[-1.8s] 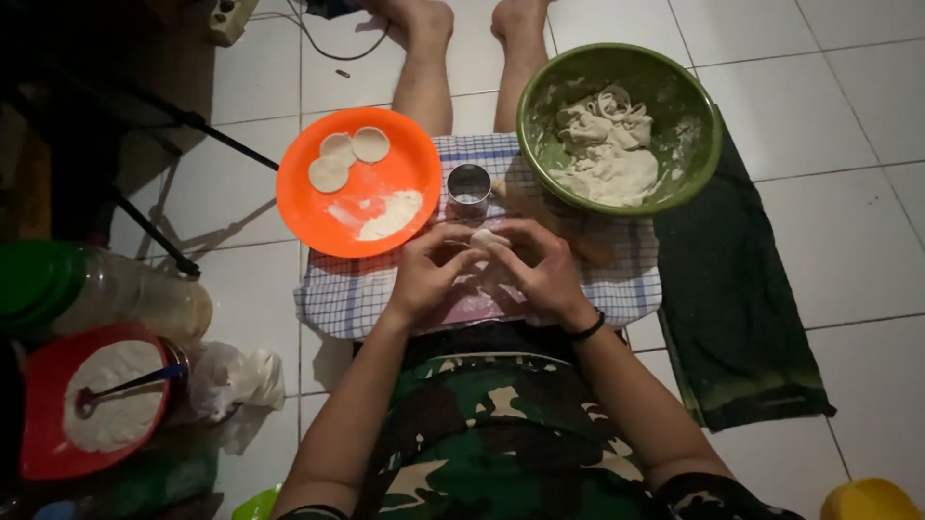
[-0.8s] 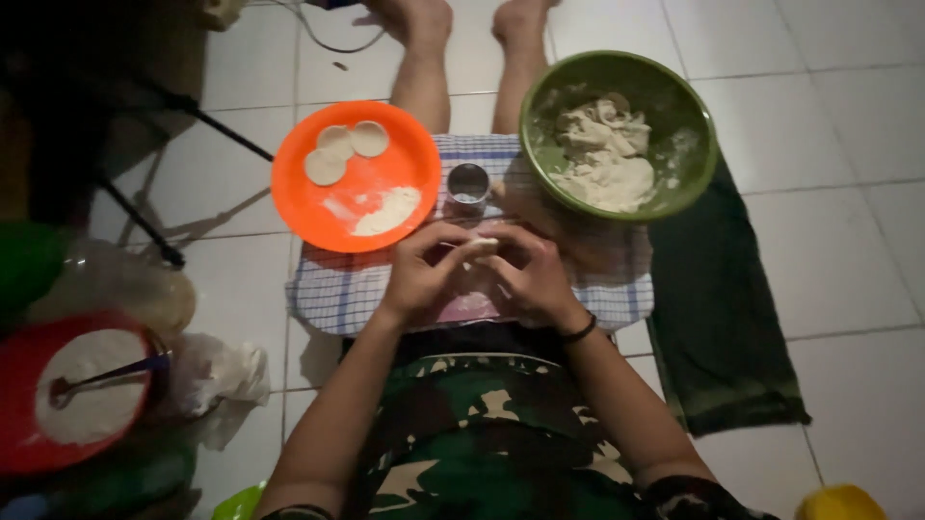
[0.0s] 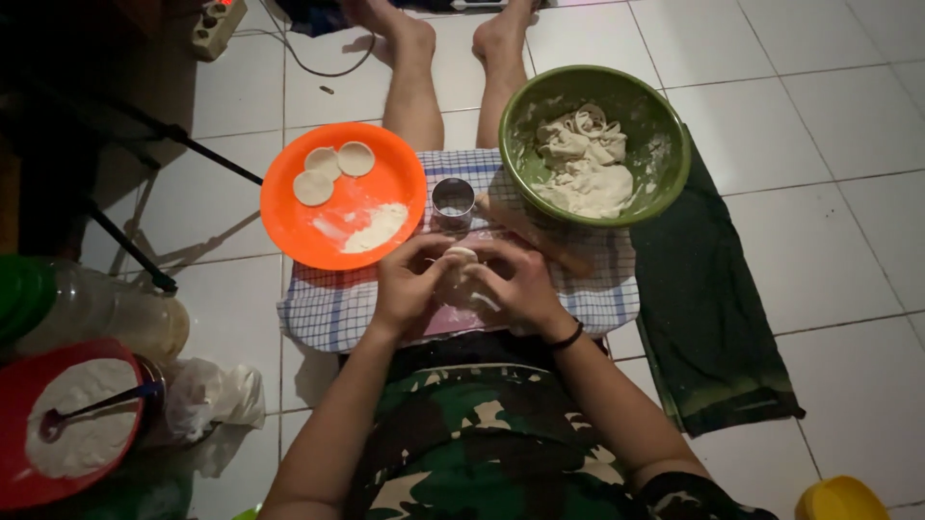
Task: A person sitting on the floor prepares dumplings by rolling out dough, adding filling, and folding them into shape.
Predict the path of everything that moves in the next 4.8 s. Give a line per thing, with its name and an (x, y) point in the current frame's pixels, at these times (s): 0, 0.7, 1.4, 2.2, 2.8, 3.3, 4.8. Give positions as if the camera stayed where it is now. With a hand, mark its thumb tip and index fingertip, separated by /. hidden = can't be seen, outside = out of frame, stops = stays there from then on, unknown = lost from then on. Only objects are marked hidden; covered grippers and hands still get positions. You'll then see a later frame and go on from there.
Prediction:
small piece of dough: (461, 257) (455, 276) (462, 263) (438, 271) (452, 251) (432, 266) (422, 271)
left hand: (458, 252)/(449, 233) (470, 272)/(473, 253) (472, 298)/(484, 262) (451, 276)/(453, 239) (465, 263)/(460, 253) (443, 250)/(445, 241) (427, 272)/(430, 251)
right hand: (462, 272)/(462, 247) (523, 257)/(535, 247) (539, 263)/(551, 251) (460, 271)/(463, 253) (474, 253)/(475, 239) (440, 219)/(430, 209) (394, 213)/(391, 209)

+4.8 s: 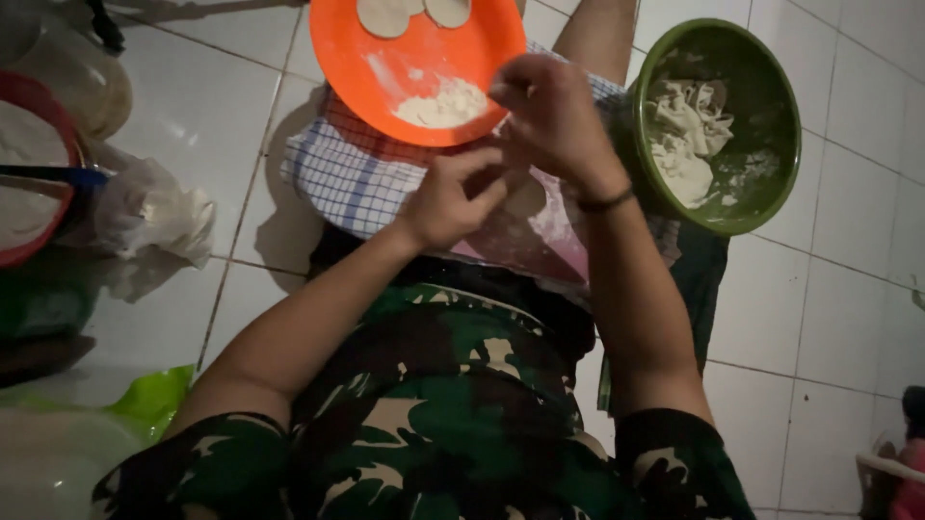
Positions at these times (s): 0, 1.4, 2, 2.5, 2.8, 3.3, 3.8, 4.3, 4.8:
small piece of dough: (522, 194) (502, 160) (509, 200) (525, 221) (539, 213) (539, 213) (532, 206) (533, 219) (533, 219)
wooden rolling pin: (601, 172) (601, 172) (601, 172) (601, 172) (601, 172) (601, 172) (601, 172) (601, 172) (577, 200)
left hand: (503, 189)/(519, 166) (498, 154)/(506, 135) (492, 203)/(487, 196) (491, 215)/(502, 201) (525, 187)/(528, 175) (529, 187)/(533, 179) (523, 178)/(532, 163) (525, 185)/(531, 174) (538, 177)/(544, 161)
right hand: (500, 97)/(499, 90) (513, 243)/(508, 217) (453, 91)/(454, 85) (484, 90)/(486, 84) (565, 176)/(565, 176) (563, 201)/(556, 199) (542, 247)/(533, 226) (592, 227)/(607, 209) (587, 232)/(599, 216)

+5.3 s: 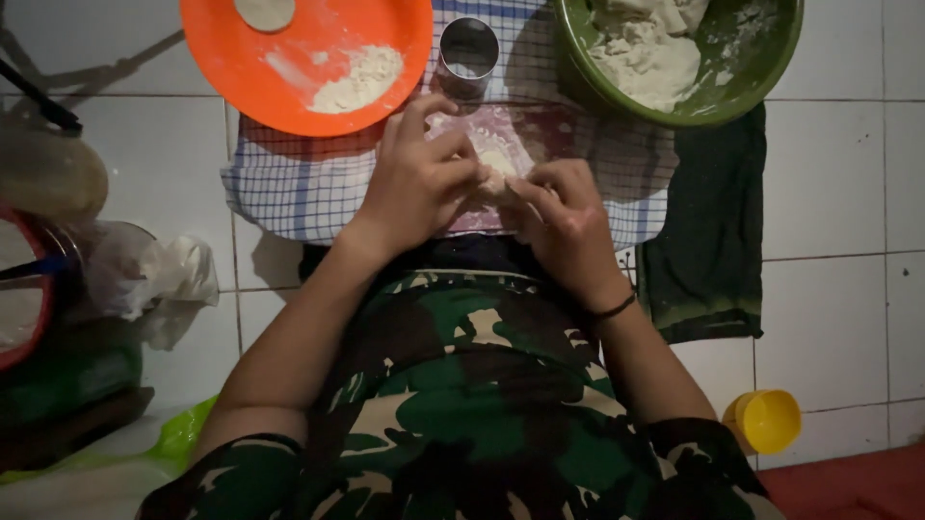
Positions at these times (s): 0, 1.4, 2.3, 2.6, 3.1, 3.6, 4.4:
small piece of dough: (494, 168) (494, 168) (494, 168) (494, 168) (494, 168) (489, 194) (474, 177)
wooden rolling pin: (502, 183) (495, 168) (495, 204) (498, 213) (557, 155) (545, 146) (523, 161)
left hand: (490, 184)/(474, 176) (481, 151)/(474, 143) (480, 209)/(464, 204) (492, 219)/(470, 230) (465, 158)/(468, 142) (495, 185)/(496, 171) (431, 174)/(425, 164)
right hand: (519, 211)/(512, 183) (519, 185)/(524, 176) (522, 202)/(516, 210) (513, 225)/(515, 226) (579, 185)/(580, 156) (562, 176)/(569, 152) (549, 190)/(552, 168)

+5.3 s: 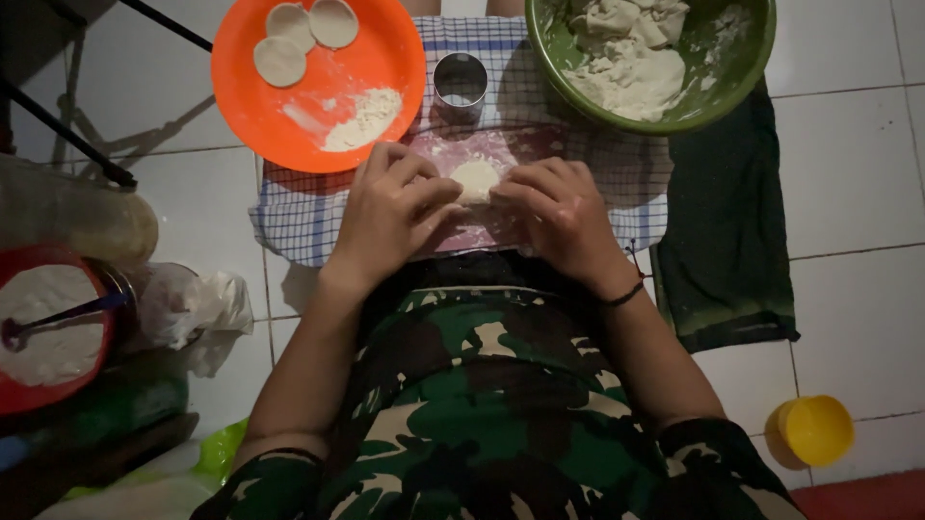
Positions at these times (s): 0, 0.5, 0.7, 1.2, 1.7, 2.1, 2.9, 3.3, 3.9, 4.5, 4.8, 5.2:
wooden rolling pin: (478, 195) (476, 188) (477, 178) (478, 172) (470, 156) (470, 158) (474, 181) (470, 190) (474, 207) (512, 171) (536, 140) (529, 143)
left hand: (458, 207)/(456, 195) (454, 191)/(445, 190) (456, 181)/(443, 183) (467, 186)/(457, 177) (456, 151)/(442, 148) (444, 154)/(452, 120) (457, 187)/(450, 175) (461, 193)/(450, 194) (466, 214)/(450, 221) (423, 153)/(425, 126) (480, 183)/(475, 157) (487, 176)/(477, 158)
right hand: (514, 199)/(496, 193) (501, 190)/(494, 188) (498, 184)/(498, 181) (499, 175)/(500, 176) (495, 166)/(491, 153) (496, 160)/(490, 145) (493, 173)/(491, 181) (496, 190)/(483, 186) (495, 209)/(491, 220) (529, 198)/(531, 166) (536, 167)/(547, 131) (530, 168)/(541, 132)

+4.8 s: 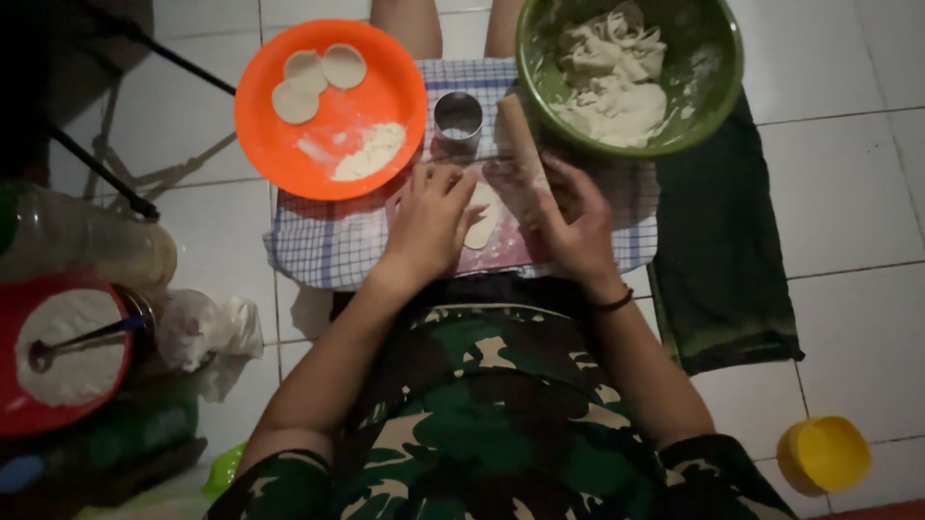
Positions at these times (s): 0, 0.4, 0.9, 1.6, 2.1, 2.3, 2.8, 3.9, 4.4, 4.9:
small piece of dough: (481, 215) (479, 218) (482, 220) (489, 207) (477, 217) (482, 216) (469, 231) (479, 214) (481, 200) (481, 205)
wooden rolling pin: (532, 169) (524, 172) (525, 169) (524, 169) (526, 170) (525, 167) (516, 173) (551, 174) stops
left hand: (481, 210)/(476, 186) (488, 204)/(478, 187) (489, 224)/(489, 211) (498, 183)/(497, 171) (470, 208)/(469, 191) (485, 214)/(500, 200) (472, 231)/(464, 216) (467, 225)/(471, 188) (474, 207)/(467, 168) (472, 203)/(471, 184)
right hand: (533, 194)/(542, 161) (527, 195)/(536, 162) (524, 196)/(533, 163) (525, 196)/(536, 165) (530, 194)/(541, 163) (526, 195)/(539, 165) (516, 198)/(533, 164) (496, 206)/(500, 198) (501, 179)/(501, 170) (491, 195)/(493, 187)

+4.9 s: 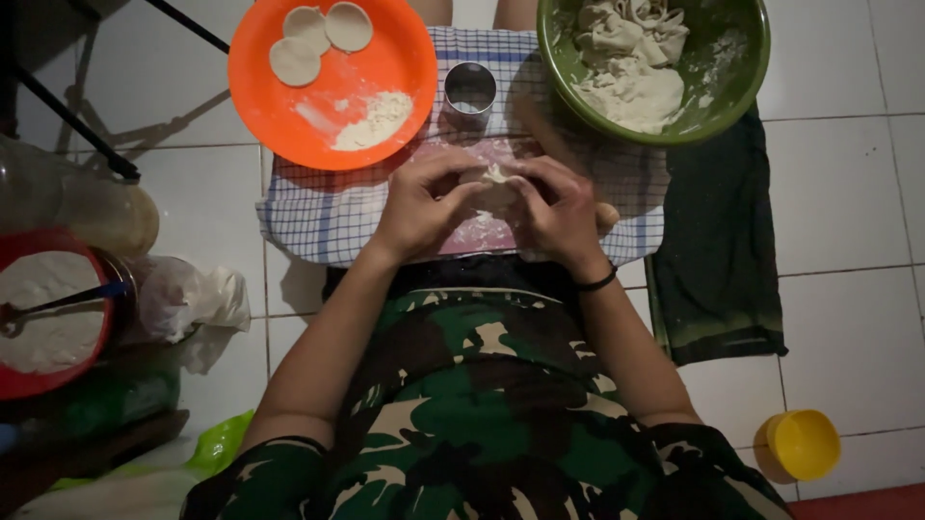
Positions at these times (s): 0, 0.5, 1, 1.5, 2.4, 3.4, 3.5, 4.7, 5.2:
left hand: (484, 185)/(483, 165) (487, 183)/(488, 172) (487, 187)/(491, 170) (473, 193)/(484, 182) (487, 189)/(491, 177) (485, 185)/(481, 187) (482, 184)/(478, 187) (492, 187)/(487, 156) (484, 193)/(485, 166)
right hand: (503, 177)/(505, 169) (499, 186)/(506, 172) (505, 188)/(503, 180) (510, 191)/(503, 194) (508, 191)/(501, 183) (495, 187)/(498, 169) (489, 191)/(495, 166) (498, 199)/(512, 147) (561, 180)/(576, 179)

